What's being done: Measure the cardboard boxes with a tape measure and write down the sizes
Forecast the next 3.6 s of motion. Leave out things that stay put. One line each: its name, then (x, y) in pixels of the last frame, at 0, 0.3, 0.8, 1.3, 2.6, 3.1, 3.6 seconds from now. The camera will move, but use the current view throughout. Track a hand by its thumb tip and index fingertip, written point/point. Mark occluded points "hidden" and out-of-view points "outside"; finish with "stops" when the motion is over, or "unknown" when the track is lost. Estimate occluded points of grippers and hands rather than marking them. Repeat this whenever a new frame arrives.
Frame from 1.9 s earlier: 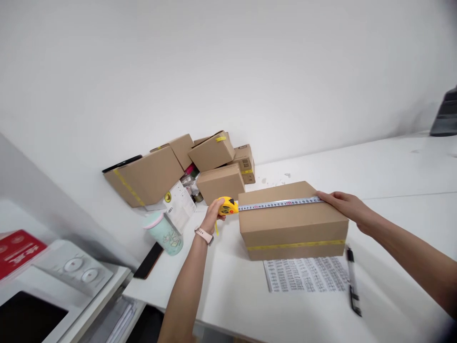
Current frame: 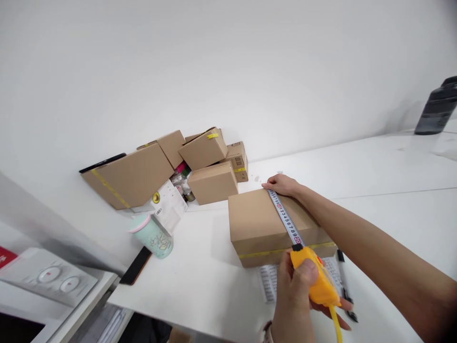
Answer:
yellow tape measure: (314, 275) (290, 283) (231, 268) (235, 249) (293, 297) (303, 311) (295, 315)
cardboard box with yellow tape stripe: (275, 227) (275, 227) (283, 224) (281, 210) (276, 215) stops
left hand: (309, 260)/(314, 257) (290, 286)/(280, 253) (227, 266)/(226, 250) (237, 246)/(233, 226) (294, 292)/(295, 278) unknown
right hand: (261, 187)/(273, 191) (277, 161)/(278, 170) (338, 203)/(321, 205) (291, 173)/(294, 179) (292, 184)/(269, 180) stops

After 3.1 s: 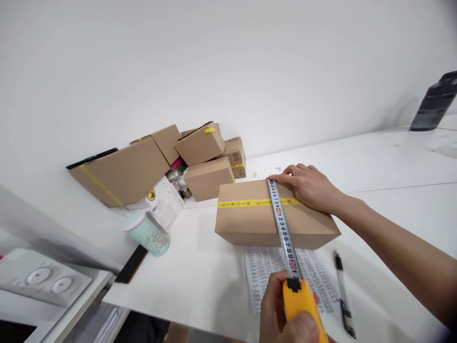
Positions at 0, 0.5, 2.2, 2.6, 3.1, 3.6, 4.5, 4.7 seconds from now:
yellow tape measure: (301, 308) (294, 313) (278, 323) (265, 297) (245, 198) (252, 197) stops
black and clear pen: (343, 293) (343, 293) (343, 293) (343, 293) (343, 293) (352, 300) (396, 282) (380, 278)
right hand: (289, 180)/(269, 179) (290, 181)/(270, 177) (342, 201)/(321, 193) (313, 228)/(301, 227) (336, 213)/(362, 235) (341, 269)/(333, 267) (367, 276)/(355, 276) (338, 275)/(343, 283)

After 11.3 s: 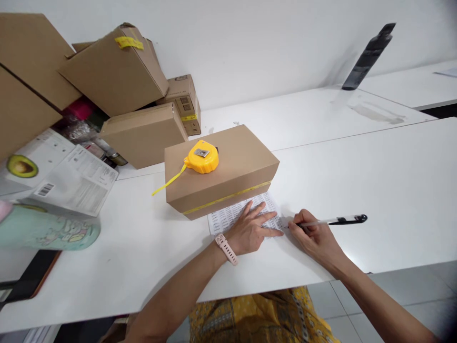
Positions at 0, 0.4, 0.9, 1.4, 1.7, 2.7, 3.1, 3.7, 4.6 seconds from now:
yellow tape measure: (203, 157) (203, 157) (203, 157) (203, 157) (203, 157) (203, 157) (210, 166) (234, 194) (132, 178)
black and clear pen: (326, 222) (325, 222) (343, 229) (290, 226) (293, 229) stops
right hand: (288, 222)/(297, 231) (289, 222)/(297, 231) (296, 215)/(296, 217) (305, 214)/(293, 196) (306, 212)/(296, 195) unknown

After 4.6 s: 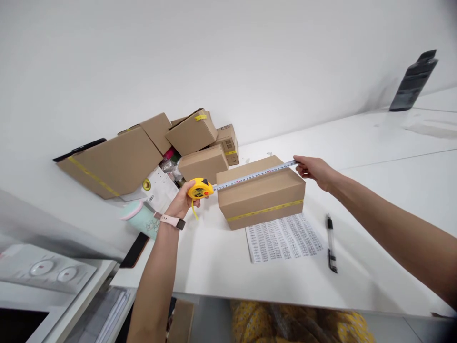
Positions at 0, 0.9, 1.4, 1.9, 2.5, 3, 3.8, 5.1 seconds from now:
yellow tape measure: (201, 190) (203, 192) (204, 192) (238, 247) (283, 224) (298, 232) stops
left hand: (197, 181)/(206, 183) (200, 184)/(209, 186) (201, 184)/(209, 185) (241, 266)/(251, 228) (275, 207)/(284, 210) (295, 212)/(297, 214) stops
right hand: (292, 157)/(296, 166) (281, 166)/(286, 174) (281, 166)/(287, 175) (273, 145)/(282, 152) (251, 159)/(256, 163) stops

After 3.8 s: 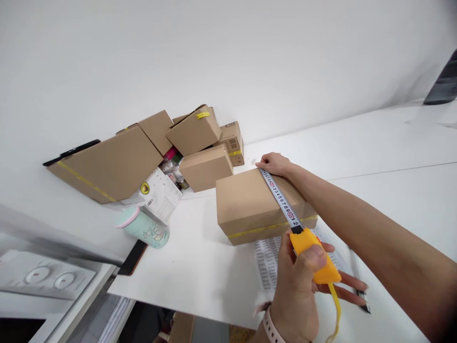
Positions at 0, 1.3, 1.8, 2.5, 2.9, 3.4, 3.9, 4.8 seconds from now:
yellow tape measure: (313, 256) (314, 258) (314, 257) (315, 258) (241, 263) (206, 233) (251, 245) (282, 261)
cardboard box with yellow tape stripe: (261, 205) (261, 205) (261, 205) (261, 205) (261, 205) (271, 204) (258, 181) (256, 181)
left hand: (319, 247)/(318, 239) (319, 247)/(320, 240) (319, 248)/(321, 241) (320, 248)/(319, 238) (255, 270)/(225, 237) (203, 229)/(207, 216) (267, 251)/(250, 225) (298, 264)/(281, 242)
right hand: (257, 165)/(262, 169) (257, 165)/(262, 169) (257, 165)/(262, 169) (258, 162)/(263, 169) (285, 141)/(280, 150) (301, 183)/(294, 170) (276, 147)/(275, 156) (271, 151)/(254, 149)

